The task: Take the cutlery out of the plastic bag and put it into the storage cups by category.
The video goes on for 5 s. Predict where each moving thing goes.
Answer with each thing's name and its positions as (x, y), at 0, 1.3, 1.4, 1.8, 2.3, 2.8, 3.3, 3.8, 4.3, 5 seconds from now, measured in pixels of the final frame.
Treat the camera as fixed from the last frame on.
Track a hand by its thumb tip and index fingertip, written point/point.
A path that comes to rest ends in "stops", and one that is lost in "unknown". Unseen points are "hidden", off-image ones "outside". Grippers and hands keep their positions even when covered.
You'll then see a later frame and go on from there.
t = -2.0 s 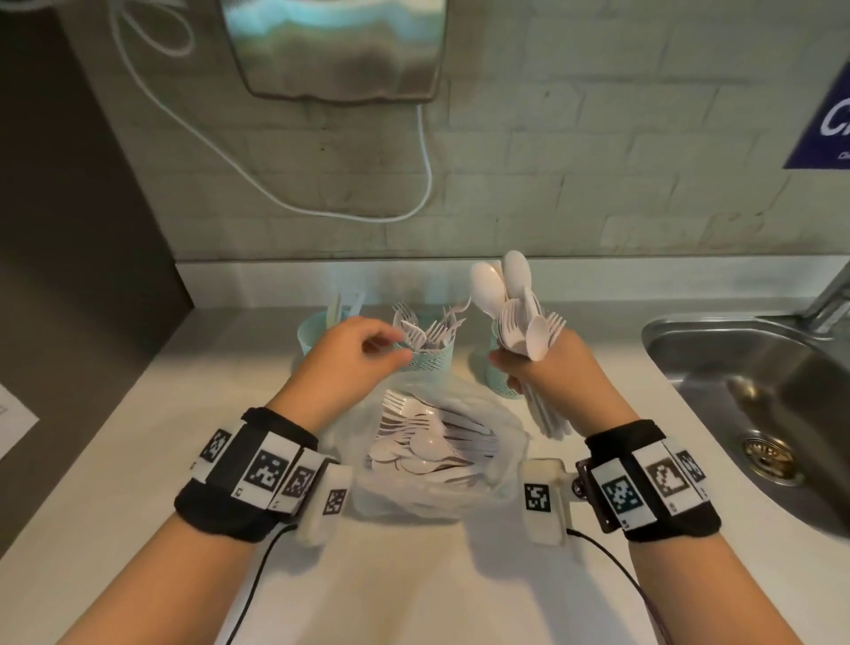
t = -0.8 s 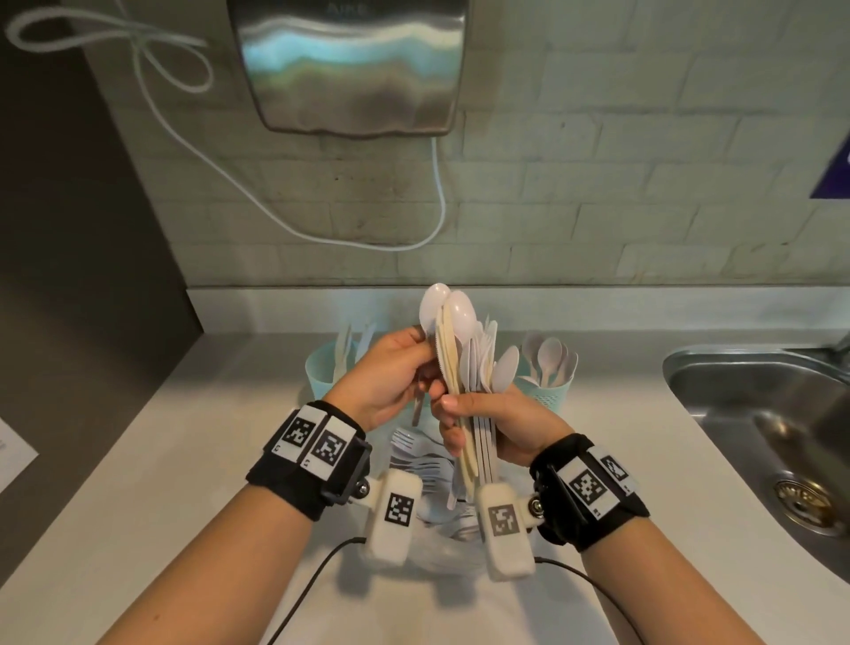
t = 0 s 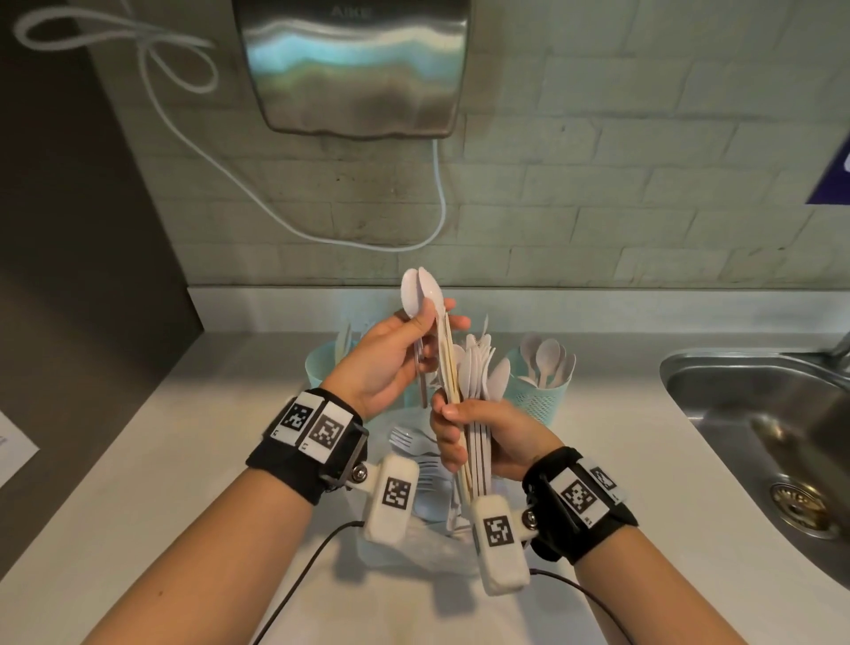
bundle of mixed plastic cutlery: (474, 406) (492, 400) (492, 401) (507, 400) (633, 405) (652, 400) (619, 392) (608, 386) (532, 380) (473, 375)
bunch of white plastic spoons: (420, 326) (433, 342) (427, 336) (436, 329) (528, 272) (551, 357) hidden hidden hidden hidden
bunch of cream plastic knives: hidden hidden hidden hidden hidden hidden hidden (601, 367) (500, 346) (406, 310)
left hand: (432, 306)/(458, 309) (466, 348)/(474, 351) (459, 334)/(470, 332) (459, 315)/(472, 337) (535, 256)/(547, 272) (567, 368)/(555, 350) (558, 375)/(542, 345) (594, 332)/(592, 361) (497, 330)/(507, 336) (392, 288)/(410, 289)
right hand: (434, 410)/(434, 409) (456, 407)/(443, 403) (456, 406)/(443, 402) (471, 403)/(446, 392) (597, 402)/(585, 391) (617, 393)/(610, 384) (587, 380)/(565, 360) (583, 360)/(564, 363) (499, 362)/(489, 356) (438, 357)/(427, 356)

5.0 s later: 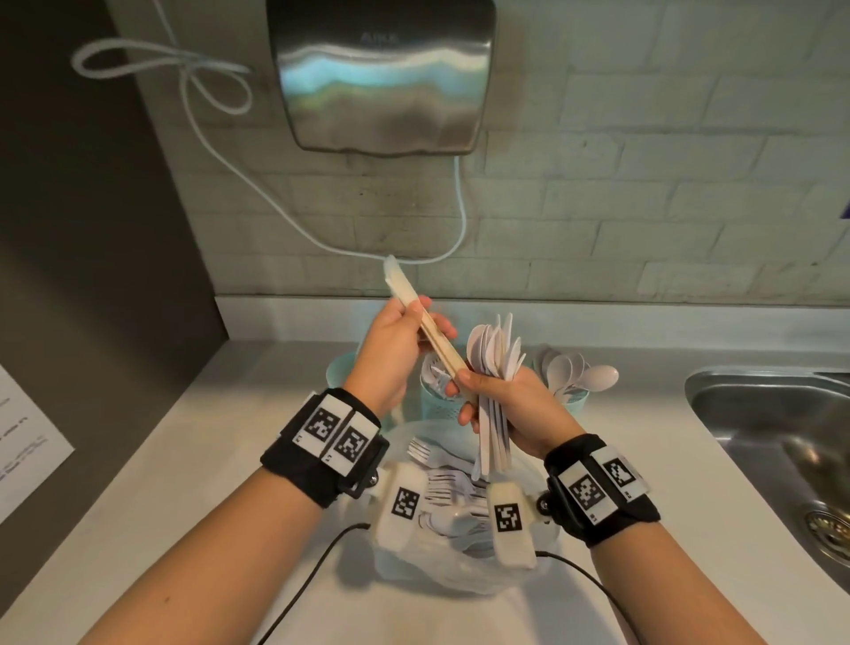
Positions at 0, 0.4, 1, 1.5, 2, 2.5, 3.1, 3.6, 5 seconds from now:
bundle of mixed plastic cutlery: (493, 390) (502, 388) (492, 381) (490, 385) (510, 391) (528, 396) (540, 396) (551, 406) (641, 396)
bunch of cream plastic knives: (428, 323) (347, 294) (368, 358) stops
bunch of white plastic spoons: hidden hidden hidden hidden (492, 368) (471, 342) (514, 367) (535, 349) (563, 372)
left hand: (413, 301)/(431, 303) (342, 276)/(358, 275) (365, 369)/(363, 373) (486, 356)/(475, 350) (497, 363)/(505, 369) (456, 314)/(479, 320) (549, 378)/(526, 366) (570, 359)/(548, 351) (587, 387)/(563, 361)
right hand: (458, 371)/(447, 369) (467, 375)/(469, 382) (453, 381)/(448, 358) (456, 381)/(442, 364) (494, 372)/(472, 379) (503, 362)/(479, 367) (506, 392)/(505, 380) (527, 392)/(521, 382) (613, 374)/(612, 376)

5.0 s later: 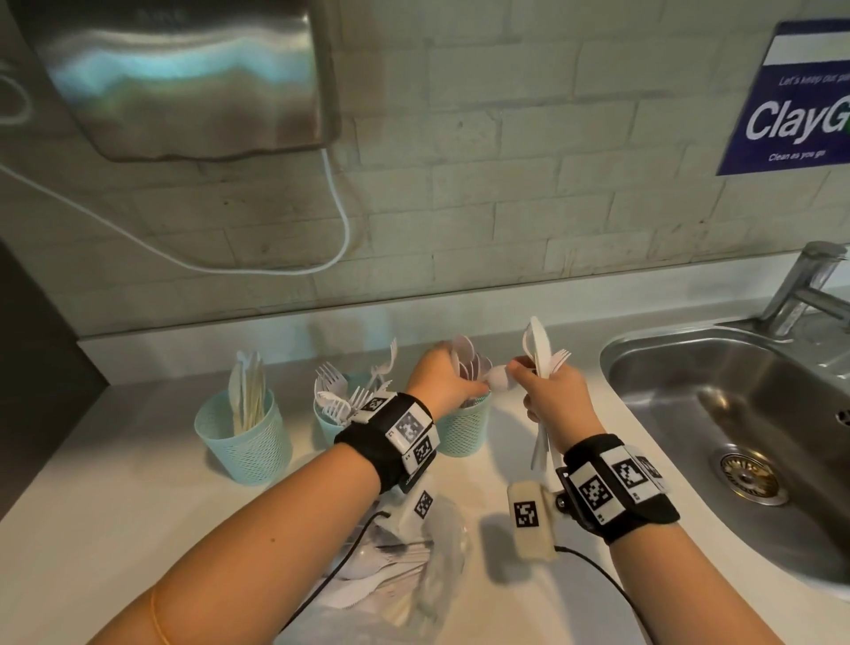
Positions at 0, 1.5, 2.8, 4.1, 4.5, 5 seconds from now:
bundle of mixed plastic cutlery: (542, 386) (383, 405) (365, 417) (335, 335) (335, 370) hidden
bunch of white plastic knives: hidden hidden (340, 392) (205, 343) (230, 384) (233, 388)
left hand: (490, 384)/(466, 359) (338, 348)/(344, 354) (351, 371)/(351, 378) (218, 355)/(228, 356) (252, 388)/(253, 386) (249, 390)/(252, 396)
right hand: (513, 366)/(514, 368) (336, 406)/(333, 396) (330, 434)/(316, 429) (307, 338)/(298, 335) (305, 374)/(325, 345) (385, 351)/(422, 339)

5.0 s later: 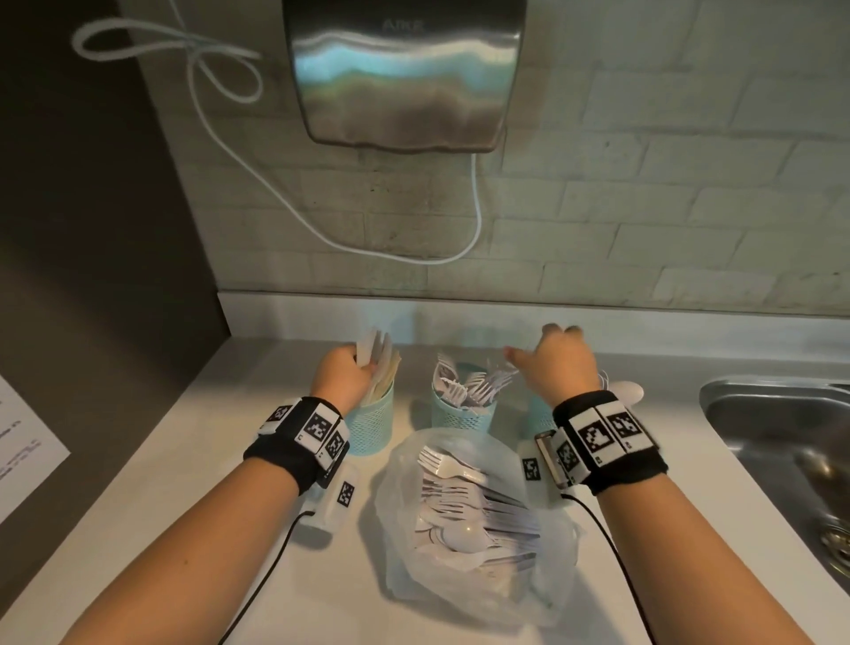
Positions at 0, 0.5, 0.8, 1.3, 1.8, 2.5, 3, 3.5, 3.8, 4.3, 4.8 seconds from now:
clear plastic bag of cutlery: (473, 525) (473, 525) (473, 525) (473, 525) (452, 531) (451, 526) (450, 526) (456, 526) (458, 532) (456, 538) (462, 549)
second bundle of mixed plastic cutlery: hidden hidden hidden hidden hidden hidden hidden hidden (453, 521) (457, 524) (499, 476)
left hand: (379, 361)/(381, 366) (377, 372)/(375, 365) (384, 377)/(376, 373) (409, 364)/(404, 354) (414, 589)/(410, 469) (407, 571)/(417, 469) (405, 579)/(404, 479) (408, 578)/(408, 478) (407, 585)/(407, 480) (394, 584)/(394, 479) (410, 569)/(401, 479)
right hand: (512, 348)/(543, 343) (470, 358)/(491, 341) (505, 359)/(510, 341) (499, 457)/(481, 456) (471, 576)/(468, 504) (458, 575)/(458, 518) (463, 570)/(464, 534) (467, 568)/(466, 535) (470, 577)/(465, 561) (463, 575)/(463, 550) (479, 519)/(485, 497)

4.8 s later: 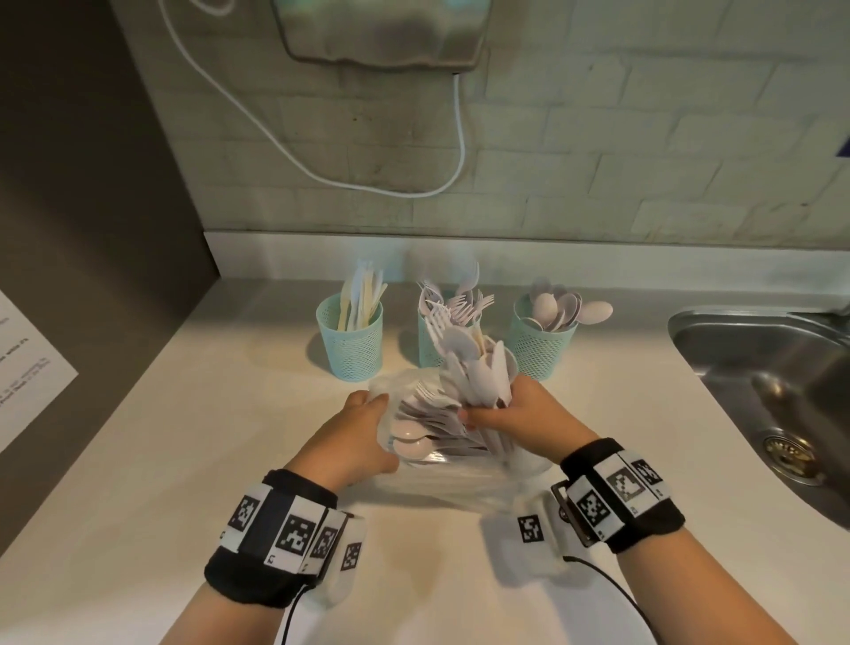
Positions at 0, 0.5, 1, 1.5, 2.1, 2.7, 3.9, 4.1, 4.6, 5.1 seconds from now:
second bundle of mixed plastic cutlery: (478, 379) (499, 355) (500, 355) (491, 349) (492, 345) (490, 352) (497, 350) (498, 356) (508, 355) (618, 331)
bunch of white plastic spoons: hidden hidden (435, 326) (446, 329) (425, 295) (425, 291) (417, 279) (437, 295) (415, 274) (504, 236)
left hand: (399, 457)/(390, 388) (449, 338)/(456, 332) (417, 293)/(428, 302) (491, 341)/(464, 315) (442, 277)/(439, 281) (473, 279)/(462, 284) (463, 255)/(459, 269) (483, 282)/(481, 291) (447, 233)/(454, 288) (542, 209)/(538, 238)
right hand: (460, 414)/(465, 398) (471, 357)/(465, 346) (466, 357)/(465, 360) (458, 369)/(459, 356) (456, 359)/(462, 356) (452, 363)/(462, 364) (480, 344)/(466, 359) (477, 347)/(467, 360) (485, 344)/(482, 358) (599, 310)/(583, 335)

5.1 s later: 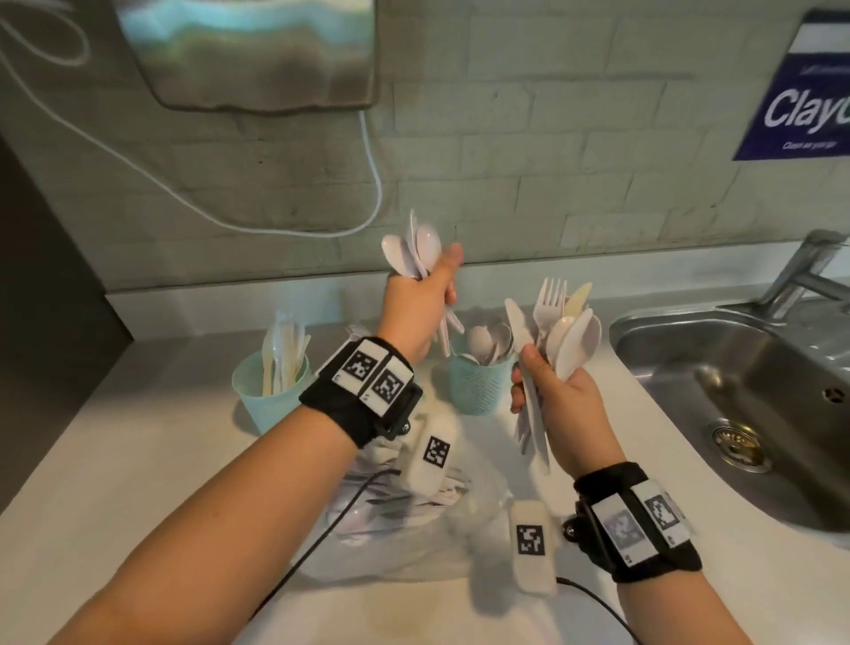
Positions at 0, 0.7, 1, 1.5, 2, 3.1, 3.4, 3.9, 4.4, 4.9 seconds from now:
second bundle of mixed plastic cutlery: (549, 366) (569, 358) (564, 360) (503, 370) (445, 381) (420, 376) (426, 377) (420, 379) (437, 379) (432, 379)
bunch of white plastic spoons: (422, 277) (495, 343) stops
pair of white plastic knives: hidden hidden hidden (397, 316) (409, 339) (219, 297) (266, 347) stops
left hand: (455, 247)/(455, 278) (514, 296)/(502, 298) (508, 273)/(514, 299) (378, 269)/(390, 284) (459, 355)/(427, 358) (213, 266)/(231, 265) (281, 339)/(282, 330) (370, 326)/(371, 328) (413, 353)/(421, 375) (414, 351)/(422, 371)
right hand: (527, 346)/(516, 373) (549, 337)/(537, 361) (552, 331)/(529, 365) (484, 351)/(469, 366) (414, 394)/(413, 377) (382, 376)/(403, 389) (386, 384)/(385, 381) (387, 384)/(373, 375) (401, 383)/(386, 393) (402, 370)/(372, 405)

